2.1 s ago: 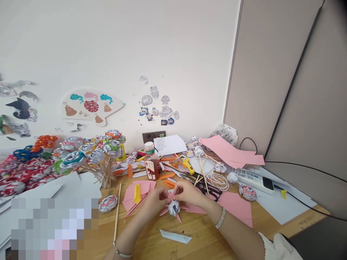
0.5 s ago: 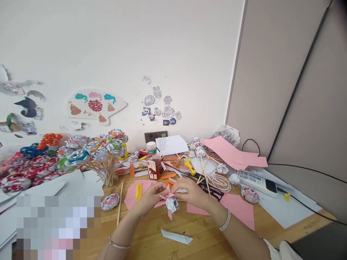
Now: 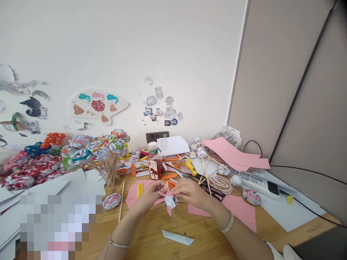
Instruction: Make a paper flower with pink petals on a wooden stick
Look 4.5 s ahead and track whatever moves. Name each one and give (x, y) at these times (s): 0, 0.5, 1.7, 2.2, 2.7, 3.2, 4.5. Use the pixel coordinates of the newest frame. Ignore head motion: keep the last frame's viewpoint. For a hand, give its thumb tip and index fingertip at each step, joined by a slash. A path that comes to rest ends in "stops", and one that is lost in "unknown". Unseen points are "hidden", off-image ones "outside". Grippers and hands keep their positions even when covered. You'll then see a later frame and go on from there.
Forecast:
pink and white paper flower: (170, 200) (171, 201) (172, 190) (172, 196) (173, 195) (173, 195) (175, 204)
left hand: (171, 190)/(167, 193) (172, 186)/(168, 193) (167, 187)/(167, 188) (164, 196)/(170, 191) (174, 188)/(175, 187) (172, 188)/(171, 186) (175, 196)/(170, 199)
right hand: (174, 196)/(169, 197) (172, 195)/(167, 199) (180, 179)/(176, 177) (175, 190)/(173, 187) (176, 188)/(174, 186) (174, 188)/(174, 185) (173, 194)/(178, 195)

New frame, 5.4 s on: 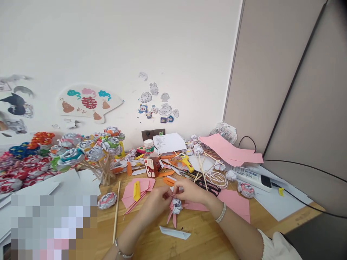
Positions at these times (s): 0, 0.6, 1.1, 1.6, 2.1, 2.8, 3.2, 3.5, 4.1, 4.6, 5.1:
pink and white paper flower: (175, 205) (171, 199) (169, 199) (168, 199) (167, 197) (166, 187) (168, 185) (167, 184) (171, 187) (173, 190) (173, 192)
left hand: (174, 196)/(172, 201) (170, 186)/(166, 193) (170, 185)/(167, 193) (169, 183)/(166, 190) (167, 181)/(164, 189) (161, 176)/(160, 182) (163, 179)/(162, 183) (160, 177)/(160, 180) (165, 181)/(166, 184) (169, 185)/(171, 182) (169, 186)/(171, 183)
right hand: (174, 197)/(174, 196) (171, 193)/(171, 194) (170, 192)/(167, 191) (171, 193)/(165, 191) (171, 189)/(163, 192) (172, 187)/(165, 179) (176, 184)/(168, 178) (174, 188)/(167, 178) (177, 178)/(174, 173) (172, 183)/(171, 182) (172, 186)/(172, 184)

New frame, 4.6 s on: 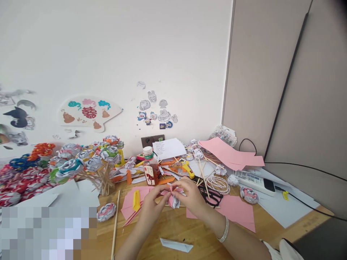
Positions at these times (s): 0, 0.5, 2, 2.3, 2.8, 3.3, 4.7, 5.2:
pink and white paper flower: (173, 199) (173, 200) (173, 212) (173, 212) (173, 212) (172, 210) (164, 193) (165, 190)
left hand: (169, 193)/(171, 190) (169, 194)/(171, 191) (172, 202)/(172, 203) (171, 201)/(170, 204) (169, 203)/(168, 206) (172, 200)/(169, 205) (161, 187)/(158, 193) (160, 185)/(158, 191)
right hand: (172, 190)/(171, 190) (172, 194)/(172, 192) (172, 202)/(173, 200) (172, 200)/(174, 201) (173, 201)/(172, 203) (168, 202)/(170, 207) (183, 190)/(172, 192) unknown

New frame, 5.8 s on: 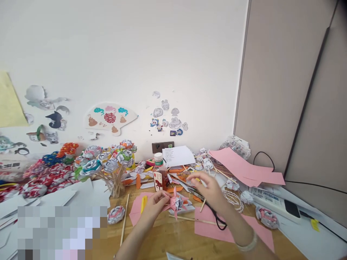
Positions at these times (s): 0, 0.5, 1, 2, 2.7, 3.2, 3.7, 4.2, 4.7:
pink and white paper flower: (176, 202) (179, 210) (181, 209) (183, 220) (179, 220) (180, 223) (179, 223) (179, 221) (179, 220)
left hand: (172, 197)/(171, 199) (176, 202)/(177, 203) (178, 204)/(178, 199) (182, 209)/(177, 212) (177, 210)/(174, 213) (181, 214)/(177, 216) (180, 208)/(178, 212) (180, 209)/(175, 213) (180, 207)/(175, 211)
right hand: (197, 181)/(192, 183) (179, 201)/(177, 200) (180, 199)/(179, 199) (179, 209)/(181, 207) (179, 215)/(178, 209) (177, 215)/(178, 213) (180, 215)/(178, 215) (178, 213)/(175, 213) (178, 211)/(174, 214)

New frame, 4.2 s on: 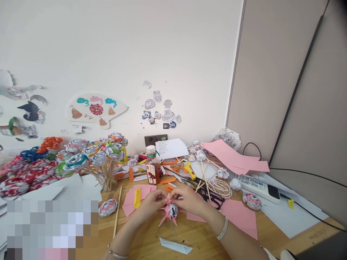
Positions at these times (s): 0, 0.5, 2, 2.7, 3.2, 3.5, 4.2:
pink and white paper flower: (171, 209) (171, 209) (172, 201) (171, 202) stops
left hand: (172, 198)/(167, 202) (172, 196)/(167, 201) (172, 191)/(170, 193) stops
right hand: (170, 202)/(167, 202) (170, 200)/(167, 204) (172, 191)/(172, 189) (171, 194)/(171, 191) (170, 192)/(170, 191) (172, 192)/(171, 190) (169, 195)/(172, 189)

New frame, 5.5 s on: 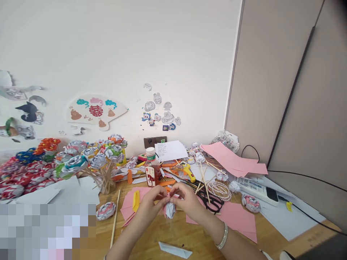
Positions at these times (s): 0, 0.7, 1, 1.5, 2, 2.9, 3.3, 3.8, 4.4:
pink and white paper flower: (169, 207) (170, 216) (169, 220) (170, 219) (170, 214) (169, 214) (168, 214) (166, 217) (164, 216)
left hand: (170, 197)/(168, 199) (174, 201)/(167, 204) (174, 209)/(166, 210) (172, 207)/(165, 209) (171, 204)/(167, 207) (169, 206)/(166, 209) (166, 207)/(166, 211) (167, 200)/(166, 204) (166, 198)/(163, 203)
right hand: (168, 199)/(170, 195) (167, 207)/(173, 200) (166, 214)/(171, 206) (168, 211)/(171, 207) (166, 204)/(169, 201) (168, 206)/(169, 206) (169, 206)/(170, 207) (167, 207)/(166, 207) (165, 209)/(161, 212)

